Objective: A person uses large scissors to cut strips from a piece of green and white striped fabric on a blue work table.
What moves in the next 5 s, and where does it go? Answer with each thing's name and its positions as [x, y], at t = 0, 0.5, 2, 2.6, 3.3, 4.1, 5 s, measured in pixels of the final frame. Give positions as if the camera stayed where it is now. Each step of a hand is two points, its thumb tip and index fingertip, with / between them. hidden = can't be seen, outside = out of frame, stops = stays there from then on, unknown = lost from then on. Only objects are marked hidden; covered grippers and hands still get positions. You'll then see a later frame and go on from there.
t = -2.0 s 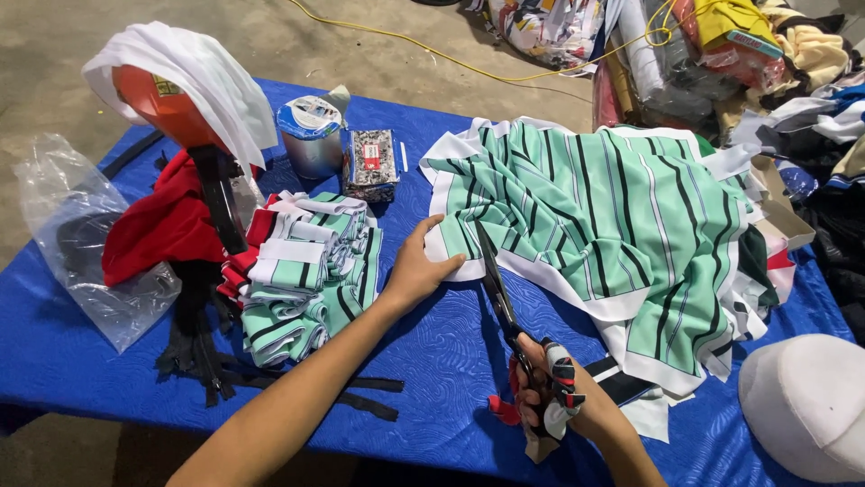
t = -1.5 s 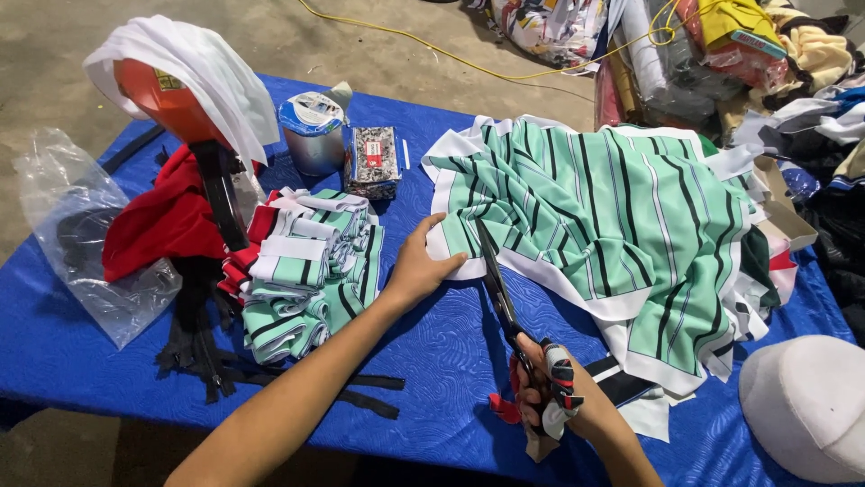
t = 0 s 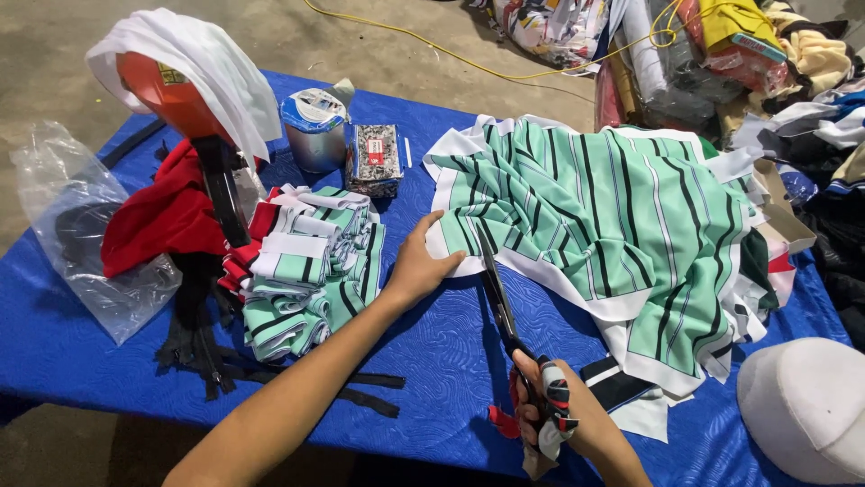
right hand: [510, 349]/[523, 398] [511, 345]/[522, 395] [515, 349]/[519, 395] [522, 365]/[520, 389] [509, 351]/[516, 403] [517, 355]/[524, 401] [510, 346]/[527, 398]

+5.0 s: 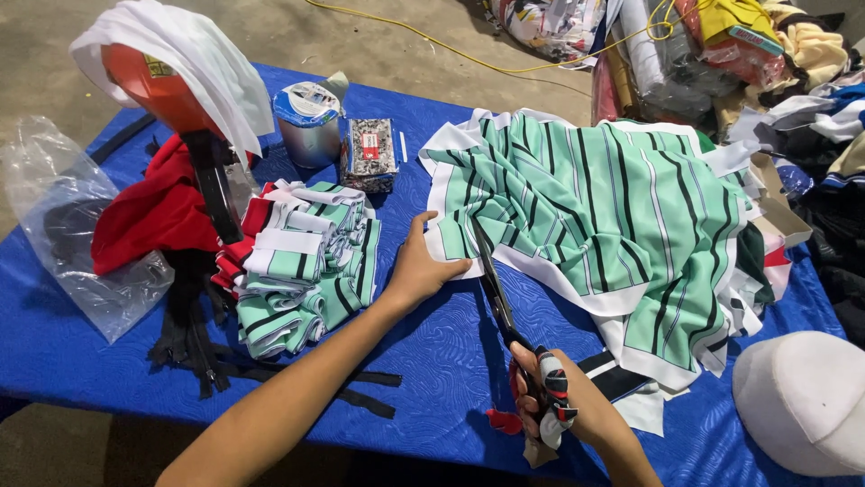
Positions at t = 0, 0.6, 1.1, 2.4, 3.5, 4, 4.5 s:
large black scissors with cloth-wrapped handles: [511, 335] [511, 337] [513, 332] [508, 330] [564, 243] [592, 237] [563, 233]
left hand: [468, 263]/[437, 216] [466, 260]/[439, 217] [466, 259]/[439, 213] [466, 259]/[436, 206] [493, 293]/[492, 274] [480, 286]/[477, 237] [476, 265]/[469, 224]
right hand: [507, 342]/[523, 394] [511, 344]/[526, 390] [513, 341]/[526, 388] [505, 338]/[526, 386] [611, 269]/[573, 305] [624, 248]/[598, 283] [596, 248]/[560, 281]

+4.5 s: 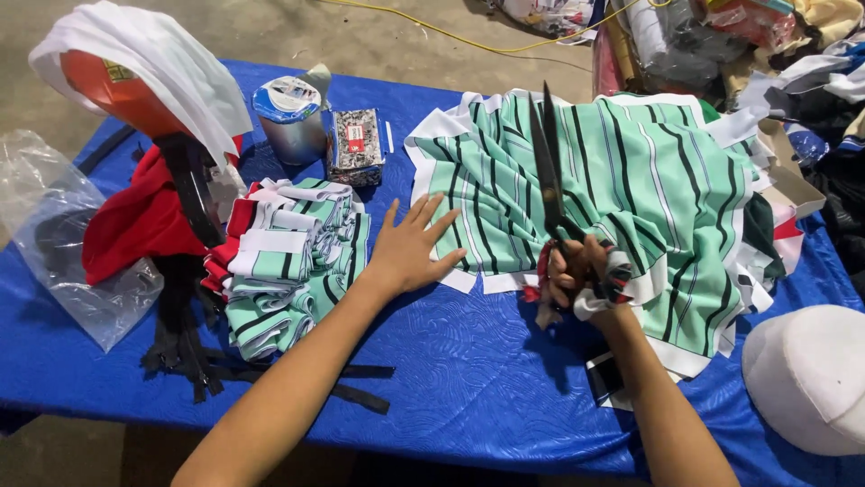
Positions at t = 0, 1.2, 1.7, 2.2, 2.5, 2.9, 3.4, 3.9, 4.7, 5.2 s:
large black scissors with cloth-wrapped handles: [556, 216] [577, 218] [576, 219] [578, 219] [589, 219] [551, 219] [529, 225] [548, 231] [576, 373] [562, 362]
left hand: [465, 255]/[458, 213] [468, 272]/[453, 210] [468, 272]/[454, 209] [471, 279]/[454, 212] [481, 294]/[463, 218] [471, 250]/[462, 214] [484, 275]/[463, 211] [484, 326]/[488, 280] [469, 235]/[470, 230] [490, 267]/[491, 260]
right hand: [589, 230]/[555, 266] [594, 231]/[575, 264] [591, 236]/[572, 264] [596, 232]/[580, 265] [606, 246]/[591, 265] [583, 235]/[553, 267] [547, 225]/[529, 262] [594, 242]/[560, 291] [626, 389]/[619, 440] [615, 381]/[600, 434]

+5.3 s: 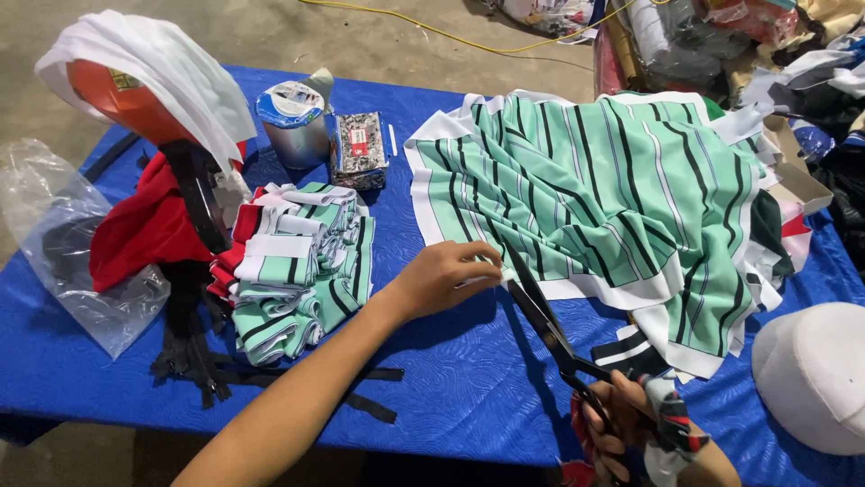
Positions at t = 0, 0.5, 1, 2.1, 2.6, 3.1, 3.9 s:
large black scissors with cloth-wrapped handles: [562, 357] [546, 342] [542, 339] [543, 345] [544, 343] [538, 342] [524, 337]
left hand: [499, 281]/[494, 278] [484, 272]/[469, 222] [483, 291]/[454, 212] [482, 294]/[448, 209] [470, 260]/[433, 246] [467, 250]/[448, 239] [465, 256]/[455, 227]
right hand: [608, 371]/[597, 426] [560, 364]/[574, 402] [544, 354]/[568, 404] [541, 368]/[577, 407] [548, 359]/[572, 405] [547, 358]/[568, 409] [534, 353]/[541, 398]

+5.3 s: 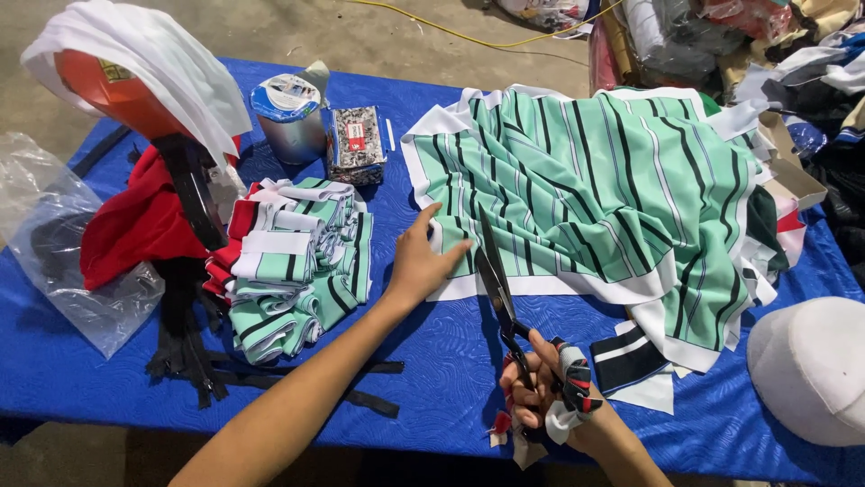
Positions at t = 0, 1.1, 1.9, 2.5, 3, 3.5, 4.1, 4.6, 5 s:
right hand: [529, 333]/[503, 387] [522, 339]/[520, 392] [518, 346]/[529, 389] [510, 345]/[526, 393] [511, 344]/[525, 391] [510, 346]/[526, 395] [511, 343]/[524, 390] [518, 346]/[528, 378] [511, 342]/[527, 387]

